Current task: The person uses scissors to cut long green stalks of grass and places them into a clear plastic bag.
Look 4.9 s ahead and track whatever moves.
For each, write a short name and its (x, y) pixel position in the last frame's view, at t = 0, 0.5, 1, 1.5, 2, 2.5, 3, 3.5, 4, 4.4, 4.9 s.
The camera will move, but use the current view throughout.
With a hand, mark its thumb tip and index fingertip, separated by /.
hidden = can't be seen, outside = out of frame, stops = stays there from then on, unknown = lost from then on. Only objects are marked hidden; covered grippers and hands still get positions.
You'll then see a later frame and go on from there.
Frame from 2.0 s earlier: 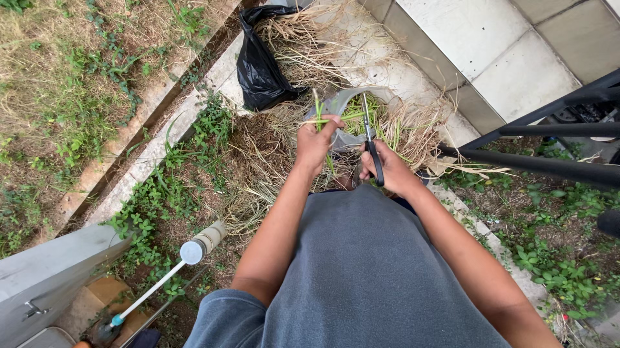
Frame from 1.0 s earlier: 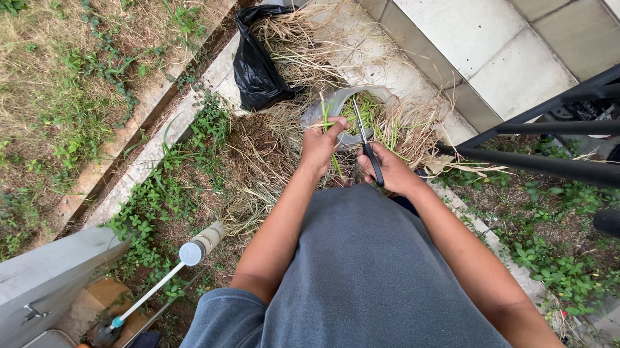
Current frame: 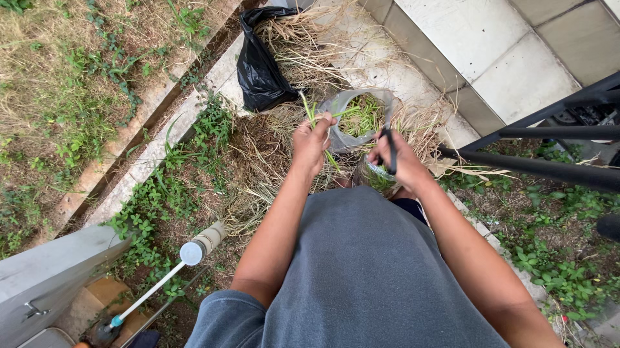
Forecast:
black-handled scissors: (388, 132) (369, 142) (378, 142) (368, 145) (385, 139) (382, 139) (397, 109) (377, 139) (373, 149) (376, 140) (371, 142)
bunch of green grass stalks: (316, 124) (330, 127) (323, 128) (330, 124) (334, 116) (342, 127) (360, 139) (341, 124) (342, 119) stops
left hand: (328, 116)/(330, 118) (345, 124)/(348, 121) (337, 120)/(337, 119) (349, 123)/(349, 122) (350, 115)/(342, 98) (347, 128)/(353, 119) (360, 146)/(366, 141) (346, 132)/(344, 127) (351, 127)/(349, 123) (353, 122)/(355, 119) (352, 127)/(354, 124)
right hand: (378, 138)/(374, 140) (361, 155)/(360, 155) (369, 155)/(369, 154) (362, 162)/(361, 160) (375, 153)/(376, 153) (371, 152)/(374, 147) (371, 134)/(384, 119) (367, 154)/(367, 144) (366, 167)/(366, 156) (368, 156)/(369, 155) (364, 160)/(364, 157)

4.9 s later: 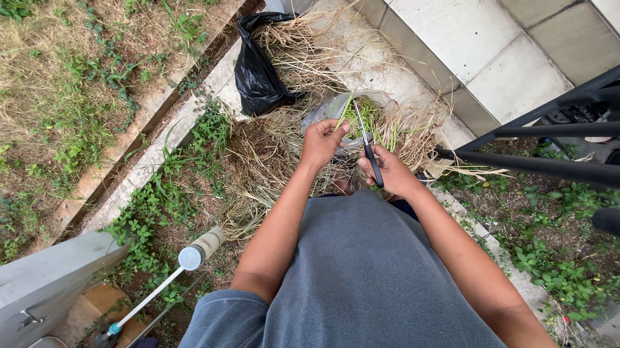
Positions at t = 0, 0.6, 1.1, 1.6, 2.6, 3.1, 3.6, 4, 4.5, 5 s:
black-handled scissors: (366, 143) (364, 147) (370, 145) (366, 146) (412, 113) (418, 113) (435, 119) (426, 120) (401, 121) (367, 147)
bunch of green grass stalks: (340, 122) (336, 119) (328, 116) (331, 115) (328, 125) (327, 123) (327, 114) (339, 122) (329, 115) (335, 117)
left hand: (347, 128)/(349, 125) (345, 128)/(345, 123) (341, 126)/(339, 121) (340, 125)/(339, 117) (337, 139)/(338, 129) (343, 131)/(336, 125) (344, 129)/(340, 112) (352, 136)/(350, 125) (343, 126)/(344, 124) (344, 124)/(345, 123)
right hand: (359, 161)/(359, 158) (357, 163)/(359, 161) (361, 160)/(363, 158) (359, 163)/(361, 163) (382, 131)/(395, 121) (386, 130)/(400, 119) (401, 129)/(416, 123) (393, 133)/(407, 124) (386, 131)/(386, 127) (360, 164)/(360, 160)

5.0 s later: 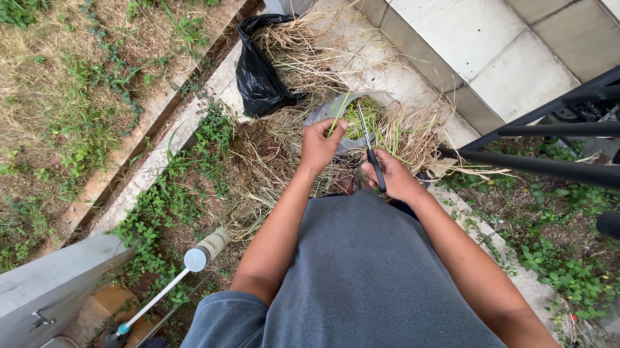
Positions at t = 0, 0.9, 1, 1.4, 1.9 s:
black-handled scissors: (369, 148) (365, 151) (368, 148) (382, 145) (374, 150)
bunch of green grass stalks: (336, 119) (338, 119) (339, 119) (340, 115) (348, 136)
left hand: (346, 125)/(347, 125) (350, 125)/(349, 125) (349, 124)/(348, 124) (349, 118)/(350, 117) (346, 139)/(346, 133)
right hand: (362, 166)/(362, 162) (356, 167)/(358, 166) (360, 165)/(362, 165) (372, 158)/(372, 159) (366, 169)/(369, 161)

